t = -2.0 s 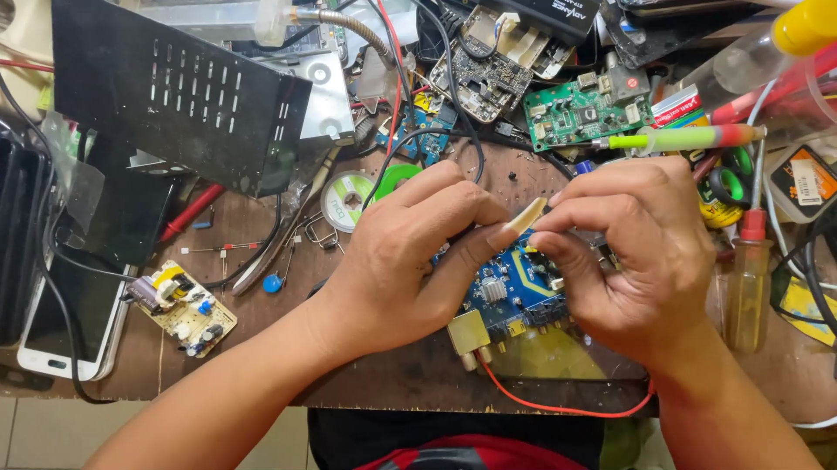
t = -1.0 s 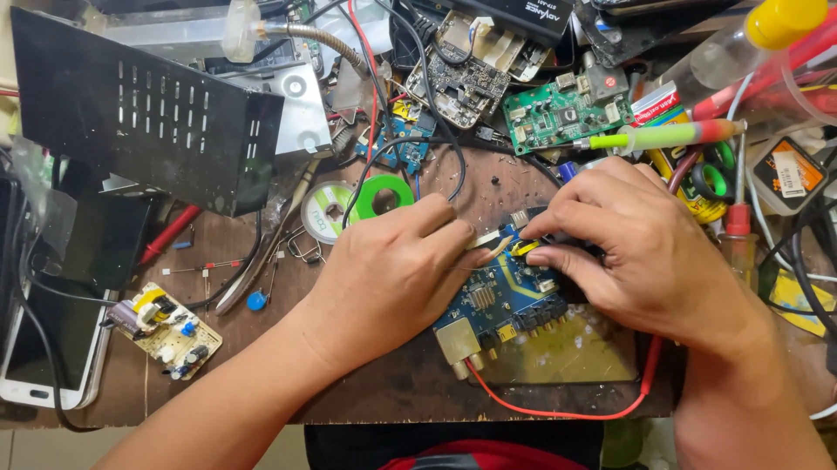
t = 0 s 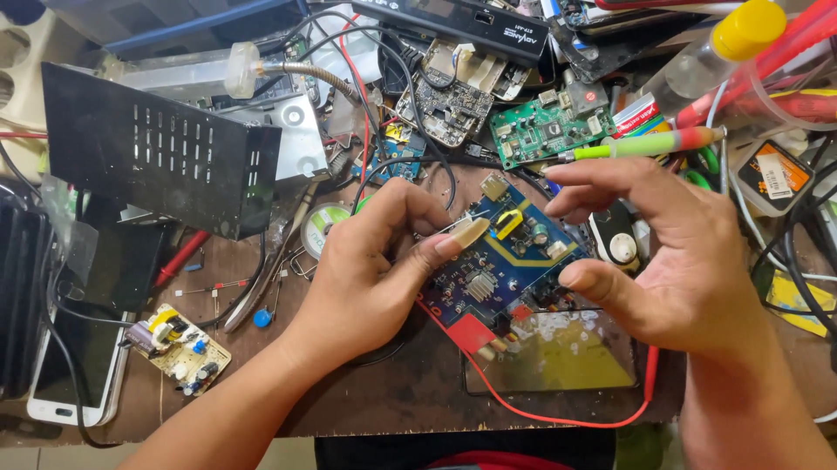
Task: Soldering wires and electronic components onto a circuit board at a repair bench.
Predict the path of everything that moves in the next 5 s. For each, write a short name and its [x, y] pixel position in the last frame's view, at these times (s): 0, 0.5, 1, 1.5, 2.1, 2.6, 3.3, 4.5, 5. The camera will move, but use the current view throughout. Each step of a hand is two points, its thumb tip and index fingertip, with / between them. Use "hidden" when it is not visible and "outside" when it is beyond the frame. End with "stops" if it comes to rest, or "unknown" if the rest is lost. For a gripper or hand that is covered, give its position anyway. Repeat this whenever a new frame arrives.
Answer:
blue circuit board: [496, 265] [532, 245] [545, 238] [546, 237] [538, 238] [523, 227] [521, 223] [532, 245] [531, 228]
thin solder wire: [447, 228] [465, 240] [457, 239] [457, 238] [450, 241] [447, 248] [450, 248] [466, 244] [469, 231]
left hand: [453, 238]/[437, 241] [467, 265]/[459, 232] [472, 256]/[476, 225] [466, 253]/[474, 225] [467, 249]/[471, 218] [465, 246]/[468, 199] [470, 250]/[463, 207] [470, 251]/[472, 225] [469, 257]/[468, 215]
right hand: [568, 277]/[559, 174] [571, 219]/[561, 177] [587, 203]/[568, 169] [591, 199]/[571, 167] [581, 200]/[562, 169] [563, 196]/[549, 164] [558, 196]/[547, 163] [562, 227]/[582, 170] [575, 186]/[564, 166]

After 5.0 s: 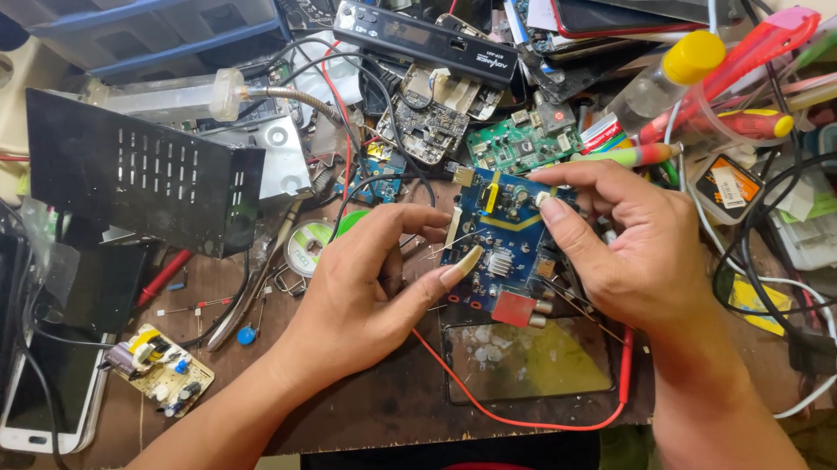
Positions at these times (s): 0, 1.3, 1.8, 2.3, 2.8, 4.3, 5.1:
blue circuit board: [506, 243] [513, 258] [511, 257] [482, 228] [458, 282] stops
thin solder wire: [447, 247] [418, 245] [421, 242] hidden hidden hidden hidden
left hand: [448, 272]/[447, 232] [429, 245]/[426, 233] [453, 260]/[438, 223] [426, 246]/[436, 216] [413, 227]/[380, 277] [408, 229]/[414, 268] [432, 249]/[411, 277]
right hand: [545, 203]/[536, 184] [553, 211]/[537, 200] [551, 209]/[536, 195] [542, 227]/[550, 201] [562, 276]/[589, 217] [653, 245]/[612, 212] [477, 350]/[501, 250]

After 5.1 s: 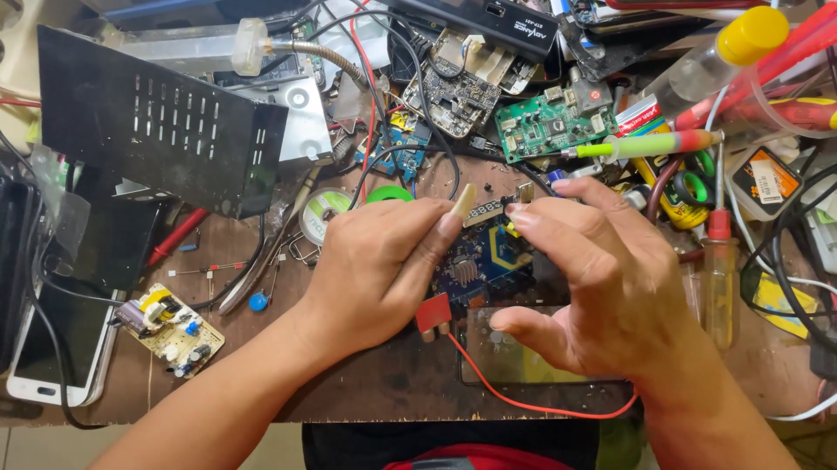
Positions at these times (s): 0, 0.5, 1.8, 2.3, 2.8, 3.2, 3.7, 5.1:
blue circuit board: [481, 258] [485, 243] [490, 187] [490, 194] [498, 198] [485, 192] [492, 202] [493, 202]
orange soldering gun: hidden hidden hidden hidden [828, 436] [707, 292] [668, 297] [616, 269]
left hand: [453, 221]/[428, 250] [437, 207]/[437, 226] [419, 194]/[427, 176] [428, 195]/[442, 178] [449, 209]/[449, 182] [443, 225]/[440, 182] [444, 252]/[456, 163] [455, 258]/[443, 197]
right hand: [495, 327]/[529, 224] [605, 203]/[664, 152] unknown

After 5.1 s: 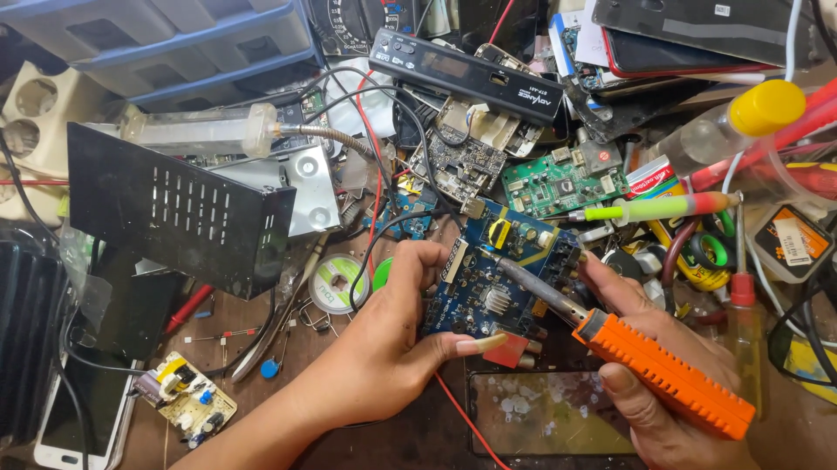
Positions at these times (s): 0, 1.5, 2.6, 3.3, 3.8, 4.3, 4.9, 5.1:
blue circuit board: [504, 278] [502, 278] [503, 279] [500, 277] [503, 275] [480, 294] [471, 301] [469, 300]
orange soldering gun: [634, 355] [634, 348] [641, 349] [737, 416] [750, 432] [658, 371] [634, 368] [633, 367]
right hand: [608, 365]/[590, 322] [608, 357]/[595, 284] [616, 361]/[601, 286] [695, 435]/[599, 378] [684, 461]/[642, 406] [629, 387]/[611, 290] [596, 370]/[585, 323] [586, 376]/[564, 344]

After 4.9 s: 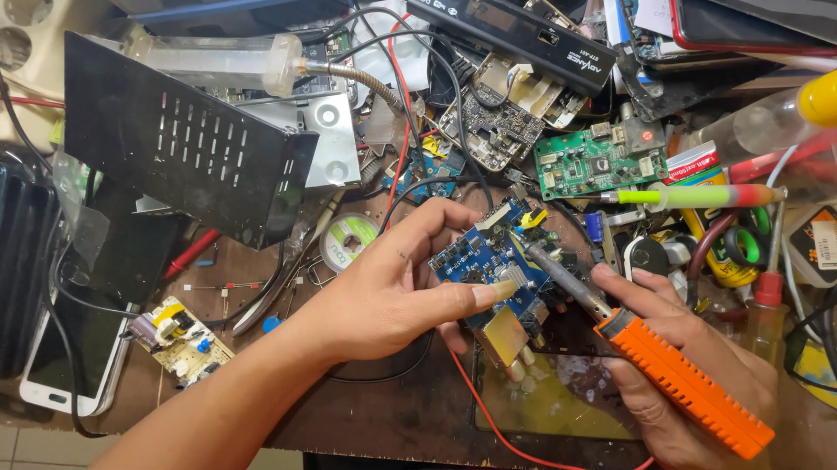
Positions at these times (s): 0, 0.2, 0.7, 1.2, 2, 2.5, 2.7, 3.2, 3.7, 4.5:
blue circuit board: [502, 272] [501, 271] [502, 270] [502, 269] [501, 268] [502, 268] [502, 268] [504, 267] [504, 268] [500, 253]
orange soldering gun: [658, 356] [655, 355] [653, 352] [645, 352] [645, 352] [646, 353] [646, 352] [647, 352] [649, 353] [699, 361]
left hand: [498, 296]/[479, 245] [493, 295]/[481, 246] [491, 295]/[482, 242] [488, 293]/[480, 240] [487, 290]/[480, 237] [490, 290]/[480, 238] [486, 289]/[481, 237] [489, 289]/[486, 238] [494, 291]/[489, 241] [459, 262]/[459, 213]
right hand: [618, 355]/[610, 307] [606, 360]/[581, 327] [617, 353]/[611, 321] [607, 346]/[607, 325] [608, 344]/[606, 322] [609, 348]/[607, 317] [607, 346]/[609, 324] [605, 342]/[605, 322] [610, 344]/[608, 319] [649, 359]/[626, 268]

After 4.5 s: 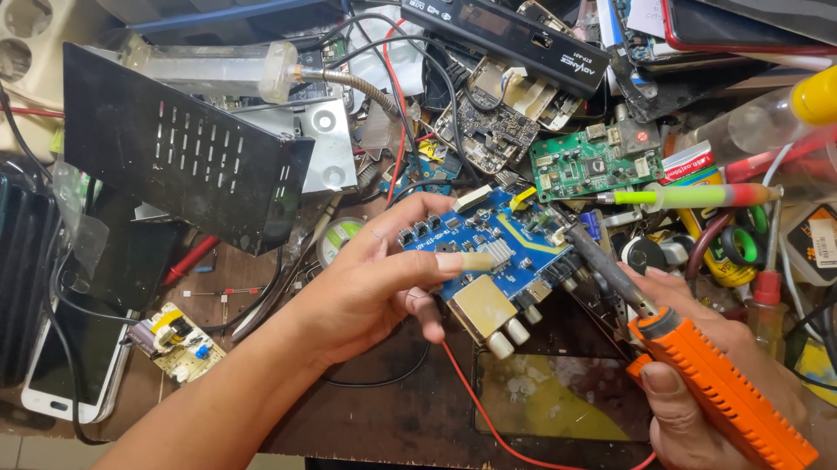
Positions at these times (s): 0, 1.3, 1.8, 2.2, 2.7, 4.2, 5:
blue circuit board: [494, 255] [525, 307] [533, 311] [533, 316] [532, 315] [539, 302] [558, 312]
orange soldering gun: [694, 360] [724, 365] [739, 364] [760, 373] [755, 371] [738, 397] [808, 400]
left hand: [453, 265]/[454, 216] [478, 292]/[494, 253] [486, 278]/[508, 280] [486, 266]/[513, 297] [486, 261]/[510, 294] [478, 268]/[508, 267] [510, 329]/[542, 259]
right hand: [645, 359]/[621, 268] [609, 365]/[609, 304] [632, 355]/[623, 319] [643, 371]/[628, 326] [643, 359]/[628, 325] [622, 365]/[641, 301] [653, 362]/[736, 345]

